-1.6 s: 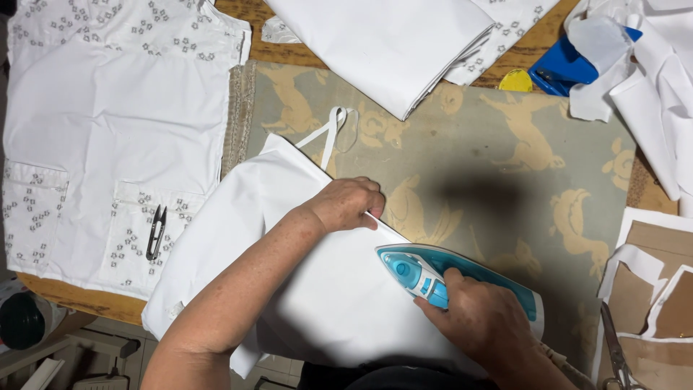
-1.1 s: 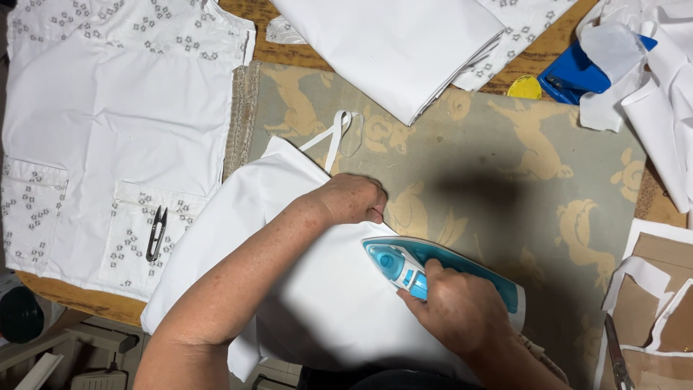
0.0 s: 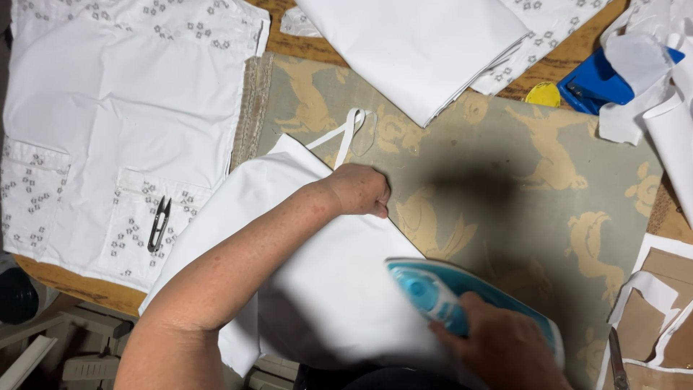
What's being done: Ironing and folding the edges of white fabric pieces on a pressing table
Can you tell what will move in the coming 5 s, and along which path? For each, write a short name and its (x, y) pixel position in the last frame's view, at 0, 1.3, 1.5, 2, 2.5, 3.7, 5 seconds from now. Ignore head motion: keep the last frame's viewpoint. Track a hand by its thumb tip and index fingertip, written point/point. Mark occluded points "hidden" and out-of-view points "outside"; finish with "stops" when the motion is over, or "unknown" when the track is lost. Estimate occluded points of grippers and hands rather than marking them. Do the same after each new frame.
teal and white steam iron: (471, 307) (431, 255) (419, 241) (401, 216) (392, 211) (331, 166) (434, 311)
large white fabric garment: (319, 276) (320, 272) (316, 268) (307, 251) (302, 247) (297, 237) (310, 267)
left hand: (383, 215)/(371, 210) (361, 191)/(351, 183) (359, 190)/(350, 183) (318, 155)/(313, 150) (299, 138)/(300, 137) (280, 133)/(282, 145) (296, 131)/(279, 122)
right hand: (433, 326)/(467, 326) (402, 261)/(437, 265) (393, 251)/(430, 249) (377, 226)/(414, 221) (370, 219)/(405, 212) (314, 155)/(350, 158) (428, 307)/(463, 304)

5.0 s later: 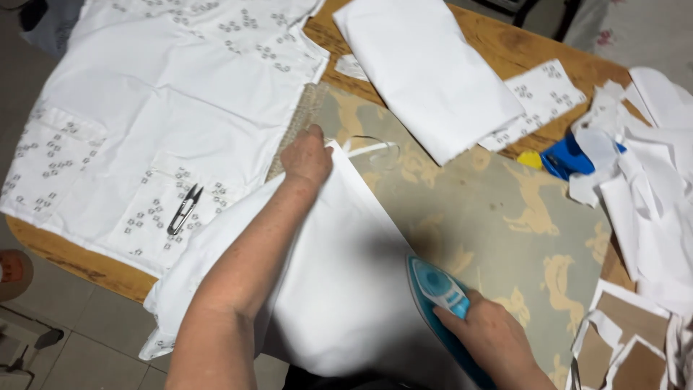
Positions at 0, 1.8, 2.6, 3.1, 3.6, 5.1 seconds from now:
teal and white steam iron: (446, 309) (617, 351) stops
large white fabric garment: (319, 271) (333, 271) (370, 303) (479, 250) (405, 117) (406, 228)
right hand: (438, 307)/(463, 311) (482, 335)/(480, 304) (397, 254)/(415, 305) unknown

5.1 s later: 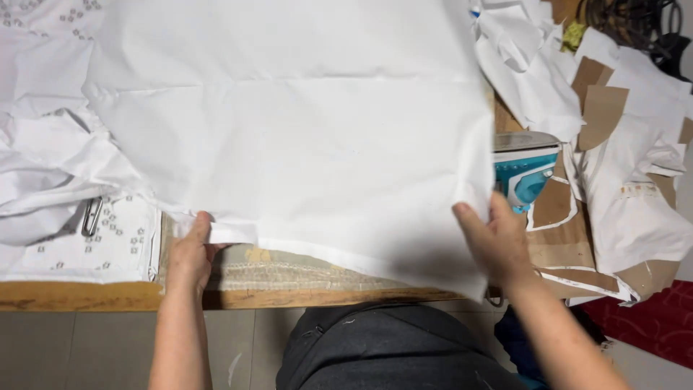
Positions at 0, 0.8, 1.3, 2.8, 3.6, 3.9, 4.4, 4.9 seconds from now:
large white fabric garment: (298, 135) (310, 148) (339, 144) (337, 149) (329, 144) (321, 154) (324, 177) (310, 170)
left hand: (202, 217)/(197, 218) (336, 246)/(340, 232) (374, 238)/(371, 236) (387, 258)/(386, 238) (376, 234)/(371, 231) (374, 233)/(369, 229) (369, 254)/(364, 224) (371, 257)/(362, 254)
right hand: (455, 203)/(470, 194) (443, 254)/(446, 237) (451, 239)/(454, 238) (451, 256)/(454, 237) (461, 238)/(465, 233) (457, 241)/(463, 232) (463, 253)/(453, 220) (461, 249)/(466, 248)

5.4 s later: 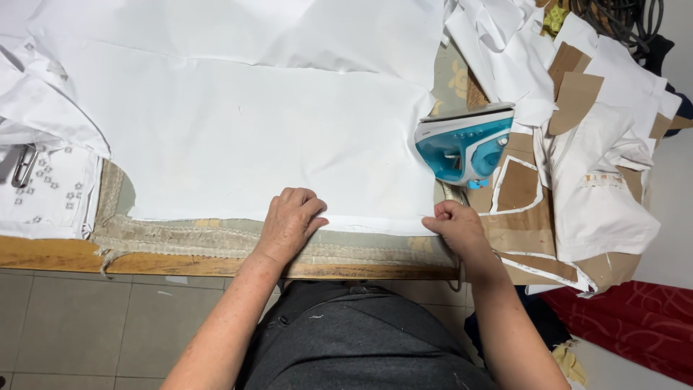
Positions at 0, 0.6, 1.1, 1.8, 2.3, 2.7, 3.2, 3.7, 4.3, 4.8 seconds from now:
teal and white steam iron: (466, 146) (466, 146) (466, 146) (466, 146) (466, 146) (466, 146) (467, 152) (401, 233) (368, 225) (305, 230)
large white fabric garment: (271, 103) (262, 99) (273, 83) (272, 88) (285, 103) (285, 103) (285, 103) (267, 103) (276, 94) (278, 82)
left hand: (326, 221)/(322, 211) (327, 216)/(327, 210) (317, 207)/(325, 203) (331, 224)/(321, 211) (389, 260)/(392, 218) (405, 272)/(405, 220) (355, 255)/(348, 233) (277, 203)/(285, 219) (254, 203)/(264, 209) (194, 197)/(200, 201)
right hand: (424, 223)/(433, 221) (437, 205)/(446, 199) (435, 208)/(434, 203) (436, 220)/(429, 217) (402, 251)/(407, 226) (435, 229)/(448, 212) (480, 177)/(490, 157) (389, 234)/(420, 230) (362, 237)/(392, 222) (293, 236)/(328, 222)

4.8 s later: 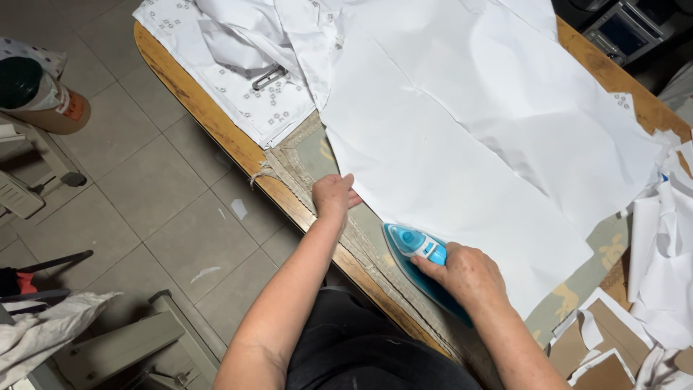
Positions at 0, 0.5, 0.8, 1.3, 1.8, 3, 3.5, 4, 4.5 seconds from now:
teal and white steam iron: (427, 265) (464, 291) (504, 312) (543, 343) (586, 378) (542, 358) (511, 334) (505, 309) (495, 311)
large white fabric garment: (476, 146) (472, 149) (463, 150) (481, 161) (503, 159) (487, 176) (488, 175) (488, 173) (481, 161)
left hand: (349, 175)/(346, 180) (344, 171)/(337, 173) (430, 256)/(422, 259) (499, 309)/(500, 304) (441, 287)/(445, 282) (386, 206)/(378, 201) (372, 204)/(359, 198) stops
right hand: (416, 262)/(445, 273) (452, 280)/(481, 300) (507, 288)/(532, 321) unknown

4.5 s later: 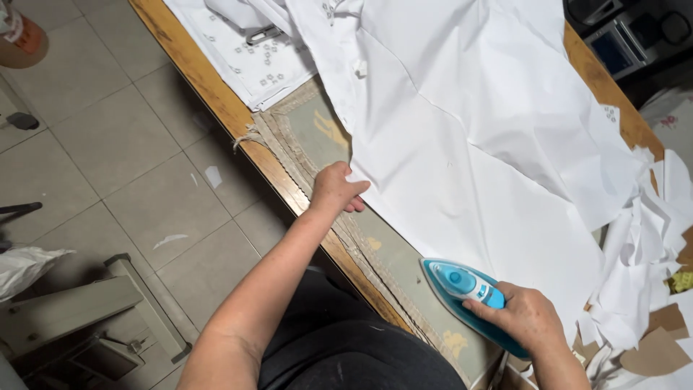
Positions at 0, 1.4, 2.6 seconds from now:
teal and white steam iron: (474, 301) (409, 244) (375, 219)
large white fabric garment: (482, 152) (482, 149) (470, 138)
left hand: (368, 183)/(355, 176) (355, 187)/(344, 182) (329, 151)/(332, 134)
right hand: (466, 299)/(485, 306) (399, 233)/(431, 249) (367, 211)/(396, 221)

